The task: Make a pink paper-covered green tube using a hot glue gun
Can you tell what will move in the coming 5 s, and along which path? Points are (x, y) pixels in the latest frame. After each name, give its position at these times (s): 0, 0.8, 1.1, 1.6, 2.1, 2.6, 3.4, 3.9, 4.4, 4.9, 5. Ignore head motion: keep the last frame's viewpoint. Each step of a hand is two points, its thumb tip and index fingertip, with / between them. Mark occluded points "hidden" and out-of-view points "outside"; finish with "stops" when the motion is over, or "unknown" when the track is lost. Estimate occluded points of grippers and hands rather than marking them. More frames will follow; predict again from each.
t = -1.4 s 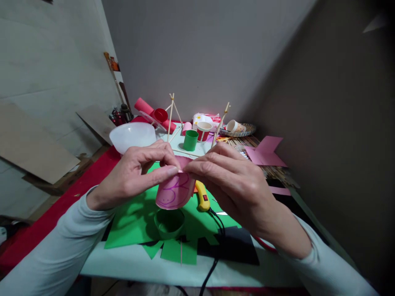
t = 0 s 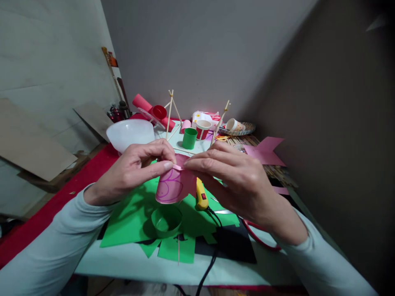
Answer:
pink paper with purple drawing: (174, 182) (176, 181) (171, 185) (174, 179) (170, 186) (179, 156) (188, 151) (186, 149) (181, 190) (177, 191) (178, 190)
left hand: (174, 160)/(175, 172) (181, 168)/(179, 180) (177, 165)/(178, 177) (175, 164)/(174, 175) (170, 162)/(174, 175) (163, 136)/(157, 144) (183, 157)/(174, 153) (168, 142)/(168, 134) (184, 168)/(195, 167) (182, 170)/(190, 174) (182, 171)/(190, 173)
right hand: (196, 170)/(184, 172) (194, 172)/(187, 177) (186, 173)/(185, 177) (193, 171)/(184, 171) (192, 176)/(183, 172) (202, 149)/(202, 155) (203, 144)/(207, 152) (207, 148)/(209, 158) (193, 171)/(196, 168) (187, 176)/(194, 178) (188, 176)/(193, 180)

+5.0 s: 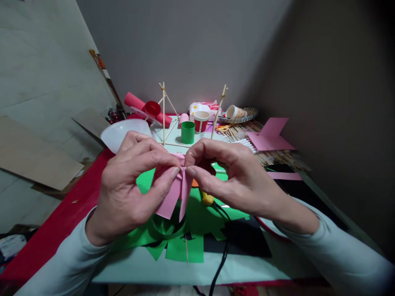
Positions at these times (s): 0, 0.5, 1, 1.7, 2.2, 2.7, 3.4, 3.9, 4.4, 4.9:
pink paper with purple drawing: (174, 191) (175, 199) (177, 195) (172, 189) (171, 194) (172, 193) (172, 187) (167, 200) (158, 200) (164, 207)
left hand: (178, 169)/(186, 171) (180, 172)/(188, 171) (177, 169)/(185, 168) (175, 162)/(177, 163) (177, 168)/(183, 170) (176, 168)/(181, 170) (176, 165)/(175, 164) (170, 169)/(166, 170) (167, 162)/(166, 165) (176, 172)/(178, 178)
right hand: (184, 174)/(190, 178) (189, 171)/(192, 180) (189, 167)/(180, 178) (192, 168)/(180, 169) (187, 180)/(186, 178) (189, 173)/(188, 179) (190, 171)/(182, 176) (194, 179)/(183, 181) (191, 171)/(180, 175) (182, 181)/(183, 183)

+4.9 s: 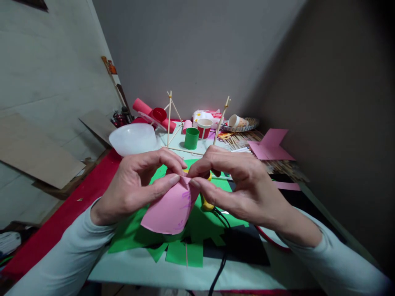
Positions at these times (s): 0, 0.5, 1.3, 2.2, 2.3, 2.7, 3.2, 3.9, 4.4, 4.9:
pink paper with purple drawing: (172, 207) (173, 204) (174, 205) (166, 202) (166, 203) (170, 210) (178, 209) (182, 193) (188, 201) (199, 211)
left hand: (183, 176)/(184, 181) (186, 175)/(187, 178) (184, 175)/(186, 175) (175, 165)/(166, 170) (172, 167)/(169, 171) (181, 180)/(185, 184) (183, 184)/(185, 188) (174, 169)/(186, 166) (172, 175)/(184, 166) (187, 176)/(182, 185)
right hand: (189, 184)/(189, 186) (193, 178)/(190, 185) (187, 180)/(190, 185) (198, 182)/(183, 185) (196, 183)/(185, 187) (191, 191)/(185, 193) (190, 192)/(186, 195) (198, 176)/(189, 175) (208, 164)/(201, 167) (195, 181)/(190, 178)

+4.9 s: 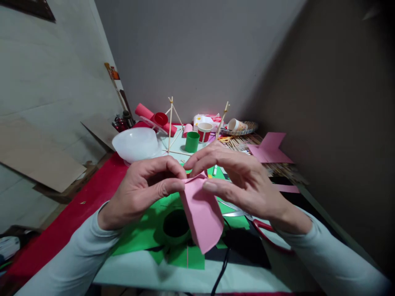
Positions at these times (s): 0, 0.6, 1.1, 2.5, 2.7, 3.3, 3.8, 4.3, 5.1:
pink paper with purple drawing: (201, 211) (207, 204) (192, 206) (181, 200) (182, 200) (178, 211) (175, 208) (172, 194) (184, 193)
left hand: (190, 179)/(184, 187) (185, 177)/(190, 175) (187, 180)/(189, 184) (185, 175)/(180, 186) (184, 175)/(182, 188) (191, 190)/(184, 195) (189, 182)/(181, 190) (178, 175)/(174, 185) (182, 176)/(181, 189)
right hand: (197, 183)/(192, 180) (210, 167)/(206, 175) (192, 183)/(196, 185) (197, 185)/(188, 188) (197, 180)/(188, 184) (190, 193)/(193, 194) (191, 182)/(188, 187) (195, 180)/(186, 178) (194, 189)/(185, 187)

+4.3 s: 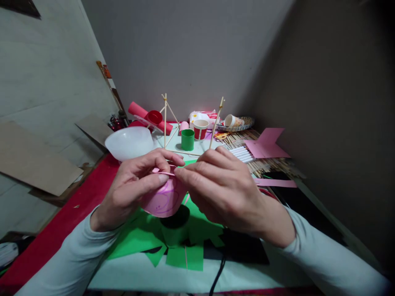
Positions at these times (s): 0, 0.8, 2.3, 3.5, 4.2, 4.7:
pink paper with purple drawing: (164, 196) (176, 194) (188, 193) (199, 194) (202, 194) (198, 190)
left hand: (170, 175)/(166, 186) (174, 176)/(174, 190) (183, 175)/(181, 190) (187, 176)/(188, 187) (195, 185)/(192, 196) (190, 183)/(192, 190)
right hand: (188, 179)/(179, 177) (185, 189)/(176, 188) (196, 186)/(194, 191) (192, 189)/(193, 195) (202, 195)/(208, 208) (196, 192)/(197, 198)

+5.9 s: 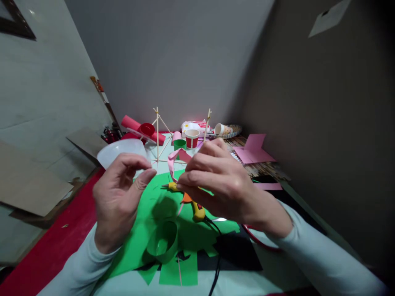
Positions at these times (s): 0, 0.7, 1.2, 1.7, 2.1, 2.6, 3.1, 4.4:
pink paper with purple drawing: (179, 163) (179, 166) (174, 169) (173, 172) (175, 170) (173, 175) (174, 178) (167, 187)
left hand: (157, 168)/(154, 169) (161, 178)/(165, 178) (158, 184)/(165, 179) (152, 186)/(169, 182) (156, 182)/(165, 183) (156, 187)/(164, 196) (157, 195)/(177, 192) (165, 180)/(165, 175)
right hand: (180, 183)/(185, 188) (166, 207)/(167, 197) (179, 183)/(171, 177) (182, 181)/(177, 181) (184, 188)/(178, 194) (183, 197)/(181, 208) (177, 205)/(174, 213) (177, 182)/(170, 162)

